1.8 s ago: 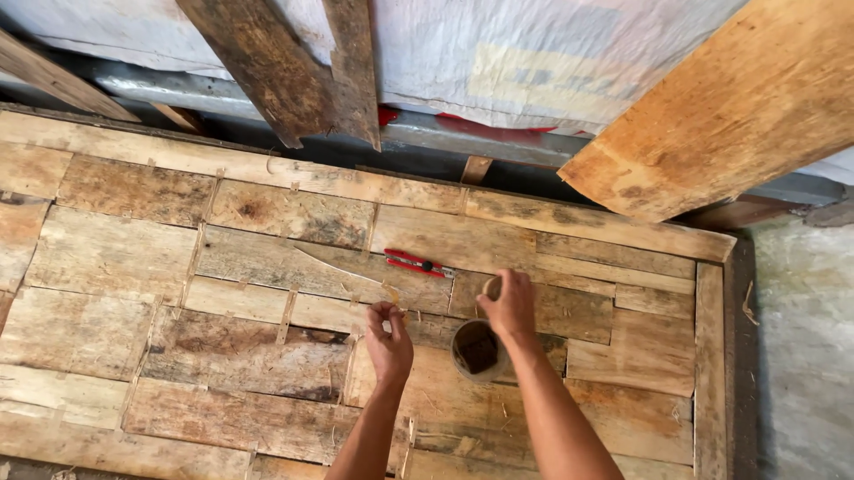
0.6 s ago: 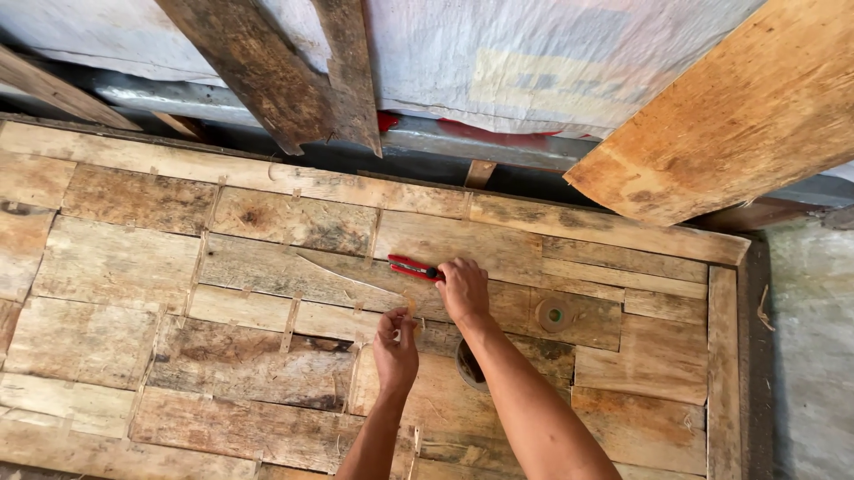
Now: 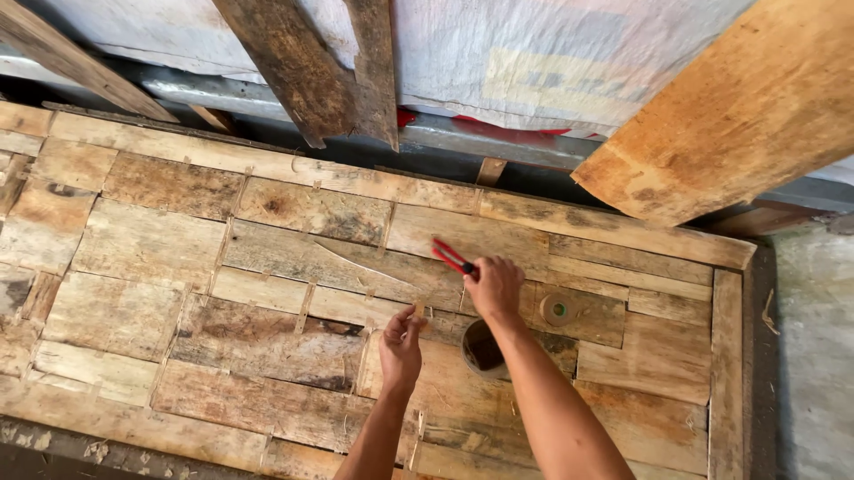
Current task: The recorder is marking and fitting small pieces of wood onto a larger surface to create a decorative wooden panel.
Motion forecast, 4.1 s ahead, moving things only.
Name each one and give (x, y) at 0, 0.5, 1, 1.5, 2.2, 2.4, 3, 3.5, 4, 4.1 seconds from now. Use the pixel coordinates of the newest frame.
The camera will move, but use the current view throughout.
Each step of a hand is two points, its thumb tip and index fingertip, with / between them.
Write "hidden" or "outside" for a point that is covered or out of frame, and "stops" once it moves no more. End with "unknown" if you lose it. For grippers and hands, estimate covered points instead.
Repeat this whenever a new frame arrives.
red utility knife: (456, 260) (575, 326) (581, 332) stops
strip of brown paper tape: (419, 315) (474, 352) (452, 379) (412, 316) (403, 315) (402, 316) (401, 314) (392, 307) (395, 295) (407, 282)
left hand: (416, 318)/(416, 308) (467, 362)/(470, 354) (446, 362)/(447, 350) (408, 324)/(409, 314) (397, 320)/(399, 312) (395, 321)/(397, 314) (396, 319)/(397, 312) (388, 313)/(389, 305) (391, 301)/(392, 294) (402, 292)/(403, 285)
right hand: (463, 277)/(473, 269) (568, 344)/(585, 346) (553, 325)/(559, 326) (450, 291)/(450, 281) (431, 309)/(437, 319) (434, 304)/(434, 313) (427, 301)/(431, 308) (408, 272)/(406, 274) (405, 280)/(404, 275) (421, 263)/(418, 263)

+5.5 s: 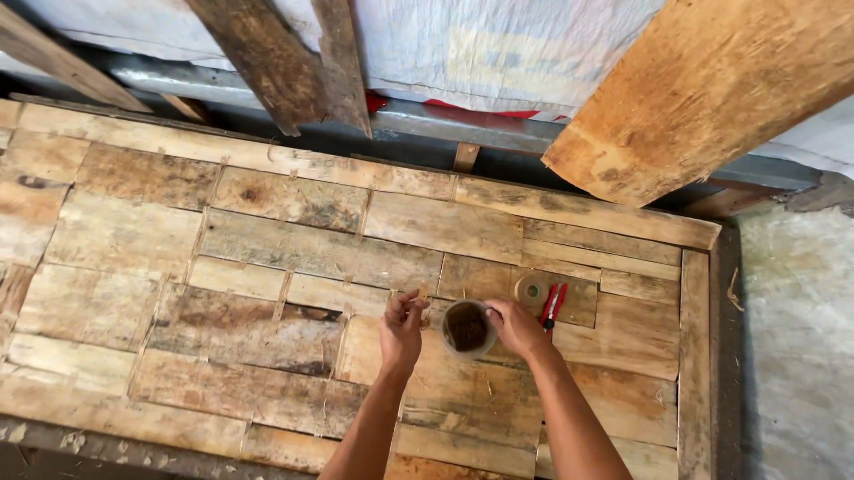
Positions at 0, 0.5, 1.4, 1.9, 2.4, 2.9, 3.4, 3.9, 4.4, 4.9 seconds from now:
plastic cup with dark sponge: (467, 329) (496, 362) (496, 344) stops
strip of brown paper tape: (420, 303) (458, 349) (491, 297) (533, 327) (521, 340) (517, 337) (515, 338) (515, 331) (492, 354) (465, 382)
left hand: (418, 302)/(419, 293) (458, 343)/(458, 328) (470, 317)/(473, 319) (499, 346)/(499, 345) (488, 338)/(482, 339) (489, 343)/(485, 338) (487, 349)/(484, 339) (496, 350)/(484, 339) (468, 386)/(459, 370) (438, 413)/(439, 396)
right hand: (487, 313)/(481, 305) (510, 330)/(509, 323) (506, 278)/(505, 283) (548, 319)/(546, 320) (508, 337)/(536, 342) (496, 340)/(516, 344) (495, 345)/(502, 347) (494, 346)/(521, 344) (492, 342)/(523, 343) (508, 335)/(528, 345)

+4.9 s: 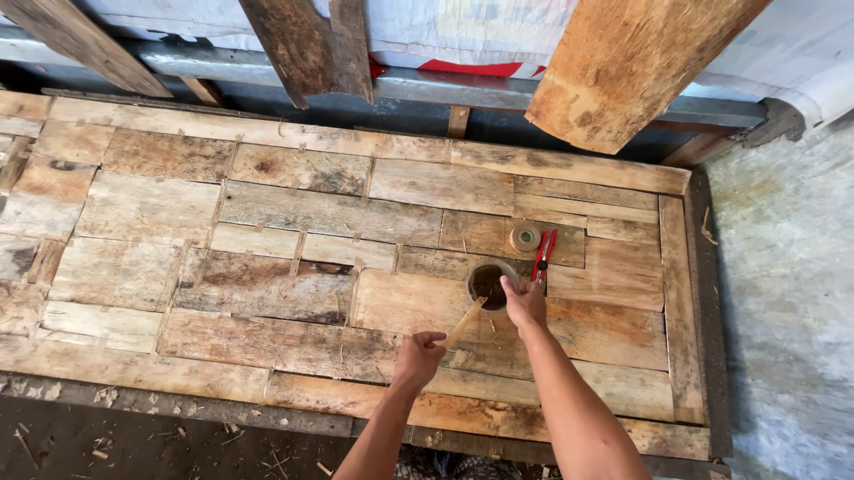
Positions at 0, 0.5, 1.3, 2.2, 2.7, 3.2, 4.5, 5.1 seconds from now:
strip of brown paper tape: (464, 321) (457, 325) (450, 279) (441, 247) (443, 249) (443, 242) stops
left hand: (441, 349)/(441, 337) (434, 355)/(433, 346) (436, 312)/(435, 316) (422, 234)/(427, 223) (428, 222)/(437, 201) (443, 222)/(437, 202) stops
right hand: (500, 280)/(520, 291) (479, 292)/(483, 300) (464, 247)/(468, 246) (448, 218)/(451, 215) (451, 218)/(454, 216) (454, 210)/(455, 208) (445, 204)/(452, 204) (446, 206)/(453, 204)

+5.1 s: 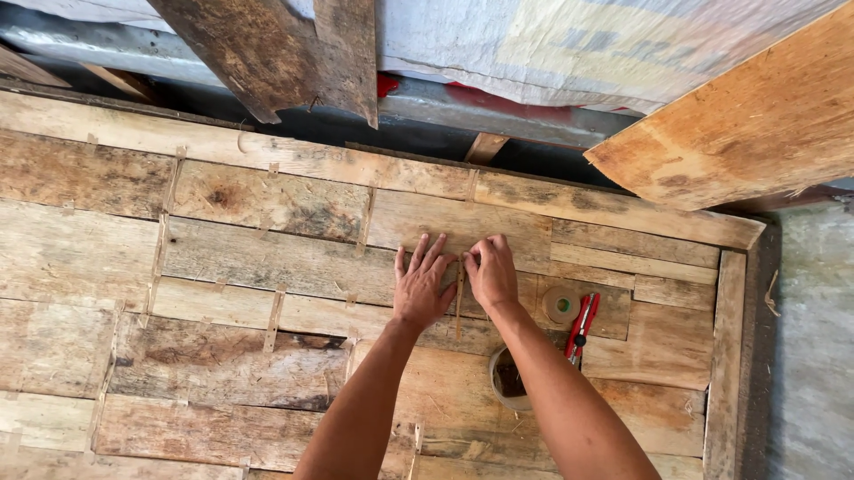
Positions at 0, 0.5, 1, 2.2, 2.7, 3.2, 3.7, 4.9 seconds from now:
right hand: (465, 255)/(475, 254) (466, 256)/(477, 253) (475, 243)/(483, 246) (473, 250)/(482, 254) (470, 250)/(481, 268) stops

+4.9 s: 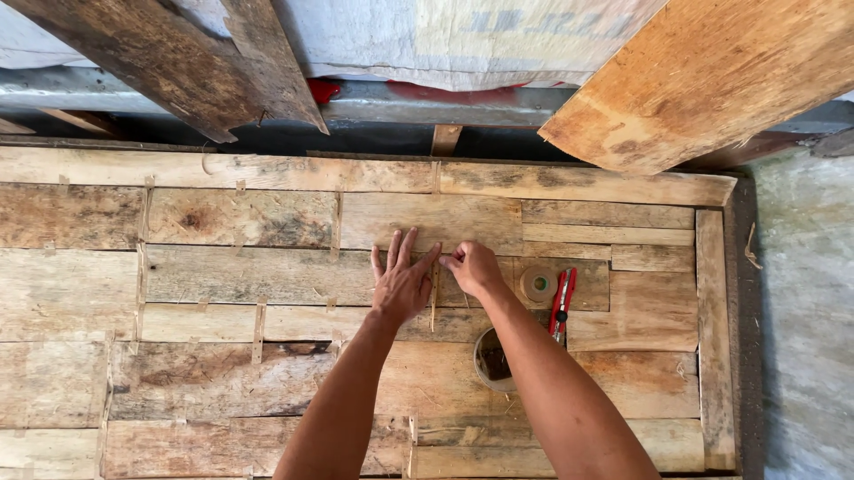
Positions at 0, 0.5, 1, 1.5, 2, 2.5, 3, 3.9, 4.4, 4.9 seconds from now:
left hand: (424, 276)/(440, 244) (426, 279)/(438, 245) (425, 278)/(438, 244) (426, 277)/(438, 244) (426, 278)/(437, 245) (426, 277)/(438, 246) (418, 269)/(426, 252) (440, 324)/(431, 329) (430, 324)/(429, 332) (436, 325)/(434, 336)

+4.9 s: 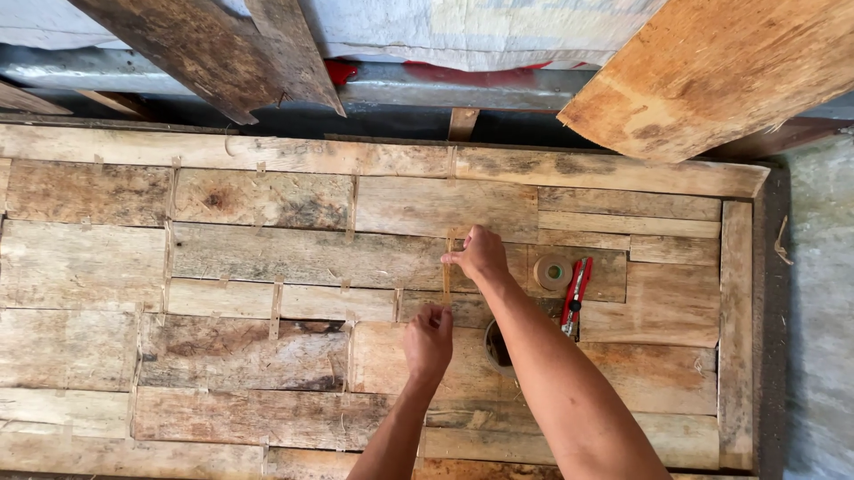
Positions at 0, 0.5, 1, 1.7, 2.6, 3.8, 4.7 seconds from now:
left hand: (446, 310)/(444, 321) (483, 320)/(484, 329) (449, 319)/(448, 324) stops

